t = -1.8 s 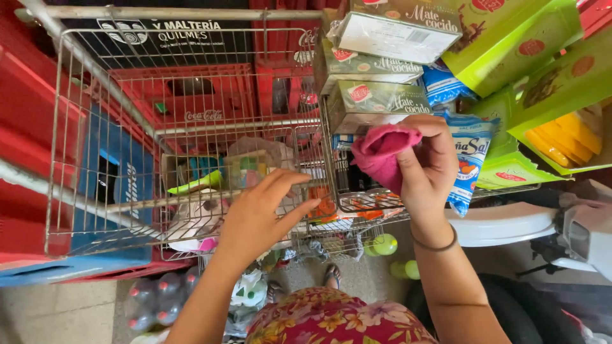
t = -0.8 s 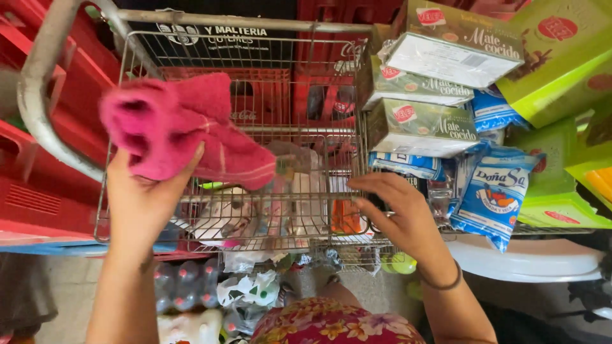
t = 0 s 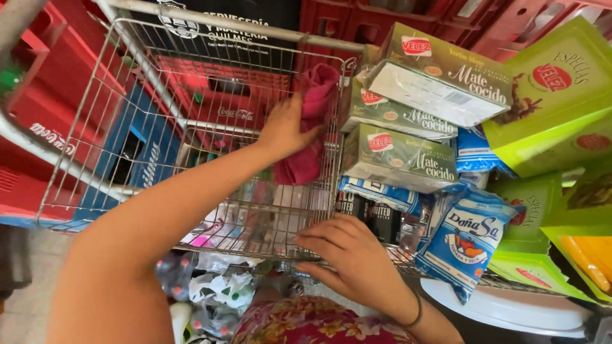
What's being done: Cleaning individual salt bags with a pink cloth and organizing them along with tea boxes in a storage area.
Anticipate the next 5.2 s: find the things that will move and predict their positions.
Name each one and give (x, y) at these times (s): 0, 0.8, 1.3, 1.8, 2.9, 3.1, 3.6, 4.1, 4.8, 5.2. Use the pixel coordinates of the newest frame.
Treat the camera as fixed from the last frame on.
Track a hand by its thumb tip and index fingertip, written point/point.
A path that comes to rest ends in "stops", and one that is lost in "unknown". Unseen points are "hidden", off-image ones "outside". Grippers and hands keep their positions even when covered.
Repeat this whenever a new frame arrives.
pink cloth: (310, 124) (288, 206) (270, 116) (304, 156) (271, 211) (264, 215) (140, 194) (90, 165) (147, 132) (135, 58)
left hand: (326, 128)/(305, 97) (271, 224)/(283, 213) (264, 82)/(259, 70) (320, 155)/(312, 130) (271, 254)/(292, 231) (249, 245)/(273, 233) (109, 211)/(118, 201) (61, 157)/(44, 124) (124, 138)/(132, 108) (146, 98)/(154, 55)
right hand: (297, 269)/(295, 242) (290, 252)/(285, 231) (289, 248)/(287, 232) (287, 246)/(285, 232) (285, 255)/(281, 243) (284, 257)/(282, 242) (274, 258)/(274, 245) (271, 258)/(271, 245) (272, 258)/(274, 245) (274, 257)/(276, 244)

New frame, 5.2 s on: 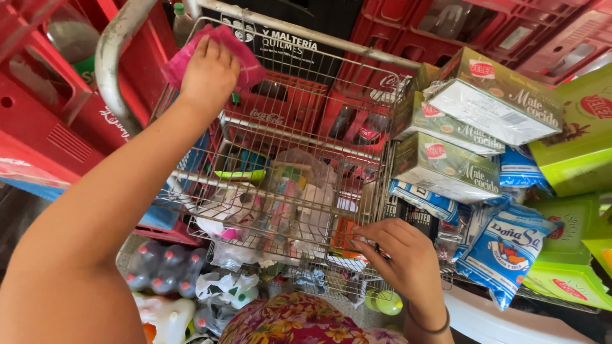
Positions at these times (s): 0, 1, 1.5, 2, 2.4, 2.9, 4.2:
pink cloth: (218, 55) (229, 115) (267, 117) (335, 174) (349, 150) (334, 206) (235, 70)
left hand: (220, 93)/(234, 55) (209, 108)/(204, 85) (267, 135)/(278, 126) (334, 168)/(340, 153) (357, 135)/(359, 120) (323, 197)/(346, 188) (221, 68)/(233, 53)

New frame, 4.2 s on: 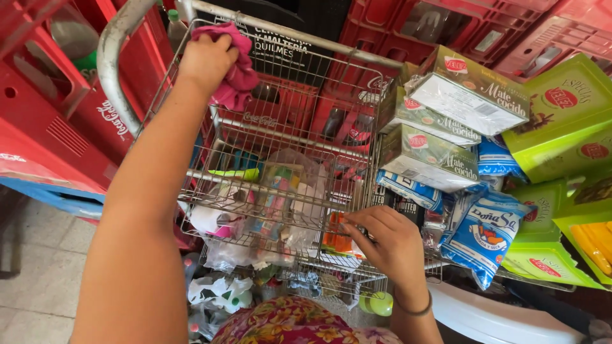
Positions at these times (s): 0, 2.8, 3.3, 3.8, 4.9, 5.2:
pink cloth: (229, 69) hidden hidden hidden (219, 56) (210, 97)

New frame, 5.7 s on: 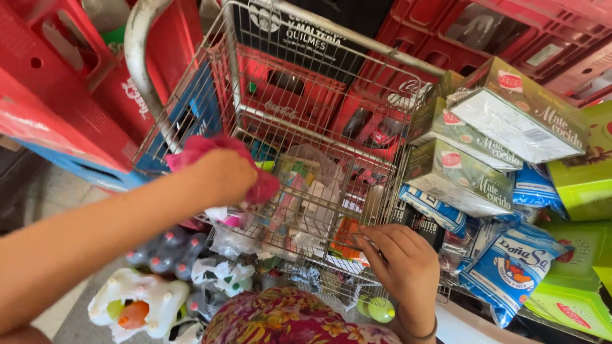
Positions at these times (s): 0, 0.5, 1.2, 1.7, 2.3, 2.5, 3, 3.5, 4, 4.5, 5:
pink cloth: (225, 162) (341, 214) (363, 171) (446, 189) (454, 224) (464, 223) (472, 225) (472, 225) (472, 225) (443, 249) (402, 207)
blue and white Doña Sal salt bag: (512, 269) (512, 269) (512, 269) (512, 269) (512, 269) (514, 261) (548, 263) (414, 213) (335, 194) (336, 191) (329, 179)
left hand: (238, 185)/(235, 189) (336, 215)/(347, 221) (345, 171)/(346, 140) (431, 210)/(426, 176) (441, 253)/(430, 206) (456, 254)/(433, 183) (431, 262)/(438, 259) (419, 281)/(429, 224) (324, 172)/(382, 168) (307, 168)/(386, 164) (303, 171)/(353, 164)
right hand: (356, 240)/(362, 232) (360, 236)/(367, 229) (401, 232)/(409, 227) (445, 241)/(476, 236) (488, 281)/(574, 286) (480, 271)/(573, 277) (526, 283)/outside (424, 268)/(421, 264) (422, 265)/(466, 244) (444, 245)/(467, 238) (363, 239)/(424, 180)

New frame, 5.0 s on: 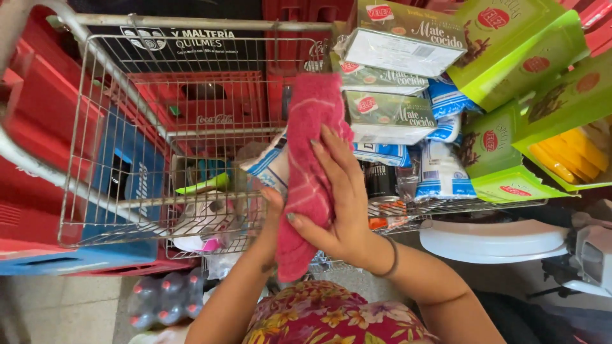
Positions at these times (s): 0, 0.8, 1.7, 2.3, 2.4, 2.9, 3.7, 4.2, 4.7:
pink cloth: (311, 172) (325, 167) (358, 198) (267, 178) (269, 175) (365, 177) (389, 168) stops
blue and white Doña Sal salt bag: (271, 167) (256, 176) (278, 179) (235, 179) (237, 175) (220, 156) (295, 165) (290, 163) (288, 154)
left hand: (228, 174)/(280, 146) (194, 185)/(251, 136) (236, 154)/(278, 129) (238, 207)/(245, 135) (217, 182)/(242, 125) (167, 115)/(196, 109) (319, 121)/(292, 129) (299, 136)/(287, 124) (292, 119)/(281, 111)
right hand: (289, 215)/(317, 140) (308, 241)/(340, 189) (351, 189)/(364, 169) (266, 213)/(270, 148) (262, 223)/(257, 163) (376, 189)/(391, 156) (412, 169)/(425, 157) (409, 172)/(421, 150) (411, 173)/(423, 151)

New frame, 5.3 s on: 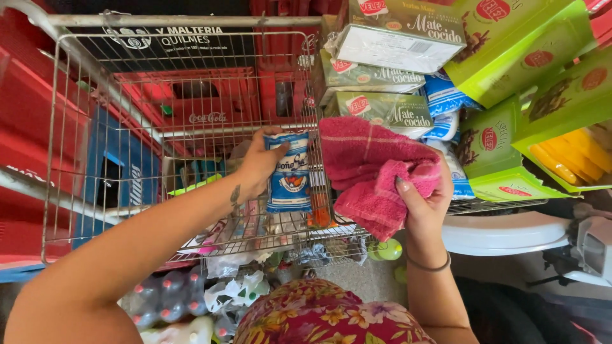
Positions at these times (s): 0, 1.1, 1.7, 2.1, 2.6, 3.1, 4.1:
pink cloth: (378, 172) (375, 174) (376, 174) (376, 175) (374, 177) (377, 175) outside
left hand: (296, 145)/(286, 133) (287, 193)/(292, 156) (290, 203)/(307, 171) (275, 163)/(287, 141) (252, 179)/(258, 146) (260, 198)/(267, 183) (425, 183)/(453, 180)
right hand: (402, 178)/(415, 153) (398, 180)/(411, 152) (400, 180)/(412, 152) (401, 181)/(413, 154) (397, 180)/(411, 153) (400, 181)/(413, 155) outside

